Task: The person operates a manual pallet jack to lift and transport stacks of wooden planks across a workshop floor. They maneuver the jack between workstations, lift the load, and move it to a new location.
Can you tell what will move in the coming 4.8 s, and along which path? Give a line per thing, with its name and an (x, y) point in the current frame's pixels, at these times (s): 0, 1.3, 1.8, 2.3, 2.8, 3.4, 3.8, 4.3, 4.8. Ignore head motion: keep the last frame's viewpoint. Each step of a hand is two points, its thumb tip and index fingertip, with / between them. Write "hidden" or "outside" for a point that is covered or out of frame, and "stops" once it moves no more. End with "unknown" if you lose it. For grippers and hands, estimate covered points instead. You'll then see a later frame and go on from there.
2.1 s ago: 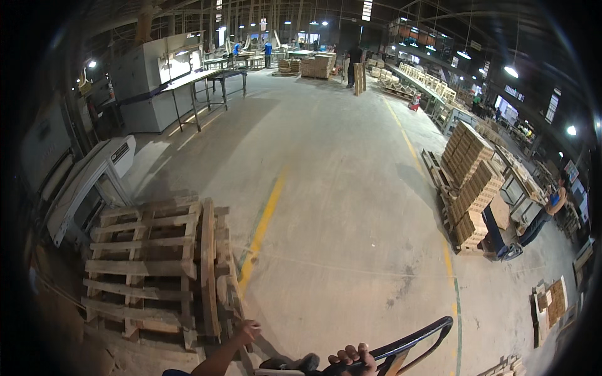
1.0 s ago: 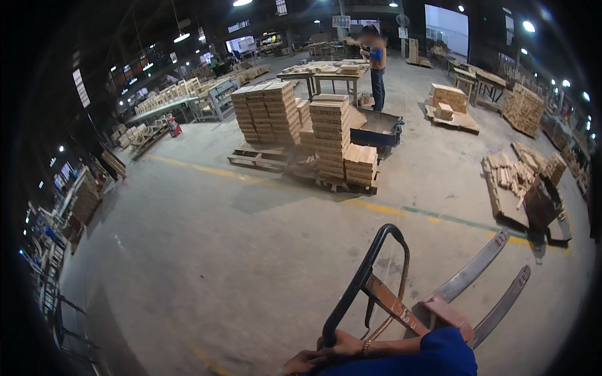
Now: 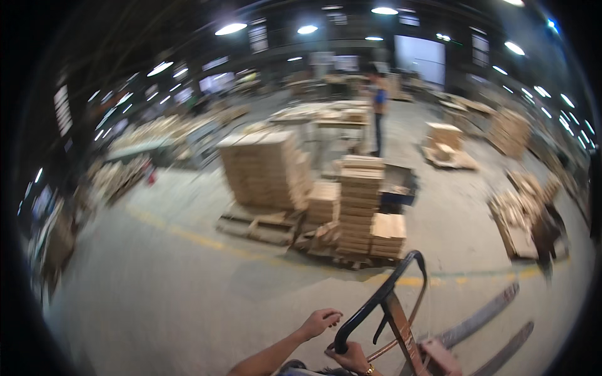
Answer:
orange manual pallet jack: (428, 355) (523, 283) (540, 356) hidden hidden hidden hidden hidden hidden
left hand: (337, 312)/(339, 312) (541, 258)/(541, 259) unknown
right hand: (326, 352)/(331, 351) (503, 374)/(500, 372) unknown

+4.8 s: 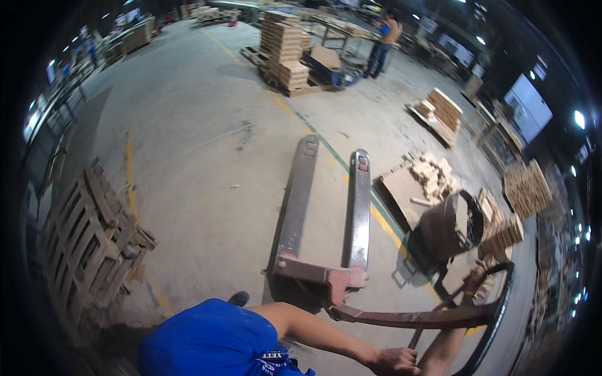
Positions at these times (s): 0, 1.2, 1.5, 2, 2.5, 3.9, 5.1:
orange manual pallet jack: (334, 280) (267, 100) (278, 70) (290, 49) (315, 42) (404, 57) (441, 76)
left hand: (410, 375)/(410, 375) (210, 81)/(210, 80) (224, 47)/(222, 45) (250, 21)/(249, 22) (294, 16)/(293, 17) (410, 47)/(411, 47) (445, 66)/(445, 66)
right hand: (471, 272)/(474, 269) (312, 72)/(312, 71) (311, 50)/(310, 48) (305, 34)/(306, 32) (329, 30)/(331, 28) (425, 65)/(426, 65) (456, 81)/(457, 81)

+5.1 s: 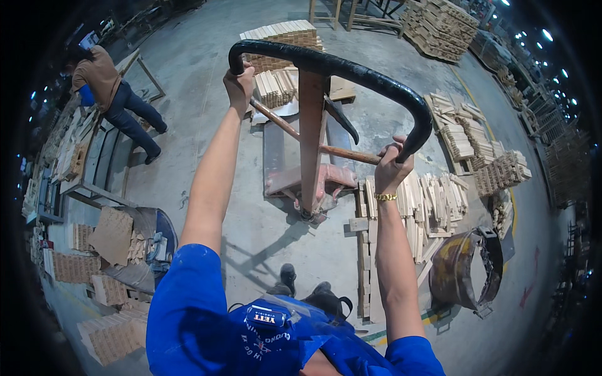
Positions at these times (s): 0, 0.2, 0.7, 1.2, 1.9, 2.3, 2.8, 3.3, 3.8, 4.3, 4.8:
orange manual pallet jack: (310, 179) (317, 178) (331, 144) (309, 74) (279, 142) (284, 182) (244, 239) (229, 220) (251, 164) (271, 147) (252, 149)
left hand: (252, 66)/(252, 66) (244, 65)/(244, 65) (211, 99)/(210, 100) (251, 74)/(244, 70) (232, 100)/(231, 97) (186, 200)/(194, 214) (175, 258)/(180, 270) (174, 196)/(173, 206) (206, 171)/(199, 168) (238, 219)/(232, 222) (201, 238)/(196, 244)
right hand: (395, 147)/(394, 137) (391, 147)/(389, 137) (384, 177)/(389, 169) (413, 134)/(418, 132) (406, 160)/(411, 151) (372, 265)/(372, 250) (317, 329)/(314, 323) (357, 282)/(361, 270) (403, 177)/(409, 169) (351, 89)/(348, 88) (339, 91)/(333, 89)

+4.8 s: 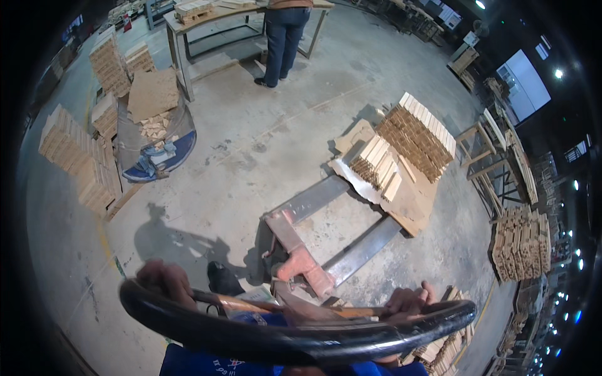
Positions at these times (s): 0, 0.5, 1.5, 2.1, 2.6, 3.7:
orange manual pallet jack: (299, 263) (334, 230) (346, 147) (260, 207) (151, 271) (107, 211)
left hand: (167, 264)/(158, 262) (161, 225)/(165, 204) (219, 111)/(207, 109) (214, 157)/(217, 156) (114, 219)/(115, 224) (93, 177)/(94, 166)
right hand: (427, 294)/(425, 284) (410, 256)/(420, 246) (423, 179)/(426, 180) (406, 281)/(398, 279) (167, 350)/(167, 348) (111, 366)/(119, 368)

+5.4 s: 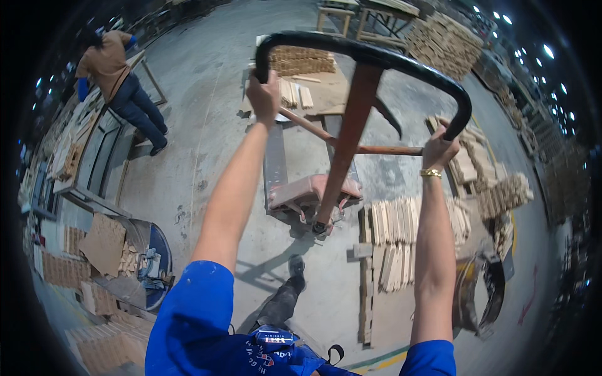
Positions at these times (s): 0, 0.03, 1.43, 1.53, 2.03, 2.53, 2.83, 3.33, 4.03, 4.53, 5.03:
orange manual pallet jack: (320, 188) (322, 186) (339, 104) (345, 101) (343, 93) (368, 101) (349, 103) (365, 108) (355, 134) (304, 127) (238, 103)
pallet with stacked wooden planks on cardboard: (301, 83) (301, 83) (301, 83) (301, 83) (301, 83) (301, 83) (301, 83) (301, 83) (301, 83) (274, 86) (214, 73)
left hand: (269, 73)/(262, 71) (272, 73)/(265, 71) (348, 260)/(344, 254) (350, 251)/(345, 245) (353, 182)/(344, 172) (368, 80)/(348, 83) (361, 214)/(345, 216) (340, 98)/(324, 92) (374, 125)/(356, 130) (331, 260)/(322, 255) (208, 170)/(210, 169)
right hand: (439, 128)/(437, 122) (436, 121)/(433, 115) (395, 244)/(393, 243) (398, 235)/(396, 232) (402, 172)/(405, 164) (389, 100)/(395, 93) (386, 214)/(389, 208) (394, 105)/(400, 104) (408, 139)/(408, 134) (371, 260)/(380, 252) (247, 197)/(256, 197)

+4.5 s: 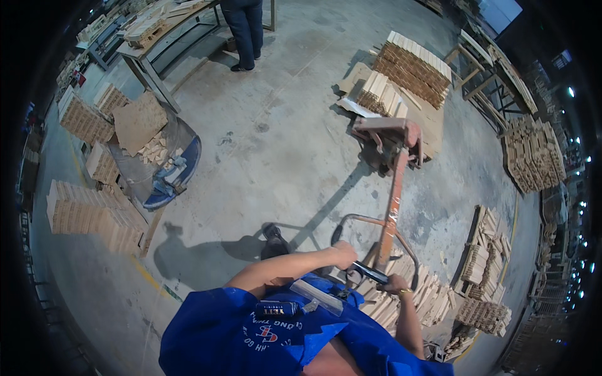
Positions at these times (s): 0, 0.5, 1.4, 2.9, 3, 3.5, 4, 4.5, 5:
orange manual pallet jack: (403, 146) (360, 84) (360, 10) (383, 3) (386, 1) outside outside outside outside
pallet with stacked wooden planks on cardboard: (400, 91) (367, 53) (365, 5) (406, 12) (410, 11) (405, 7) outside outside outside
left hand: (352, 270)/(347, 260) (297, 127)/(299, 126) (323, 10)/(326, 12) outside outside outside outside outside outside
right hand: (379, 288)/(389, 285) (321, 177)/(329, 182) (308, 24)/(309, 29) outside outside outside outside outside outside

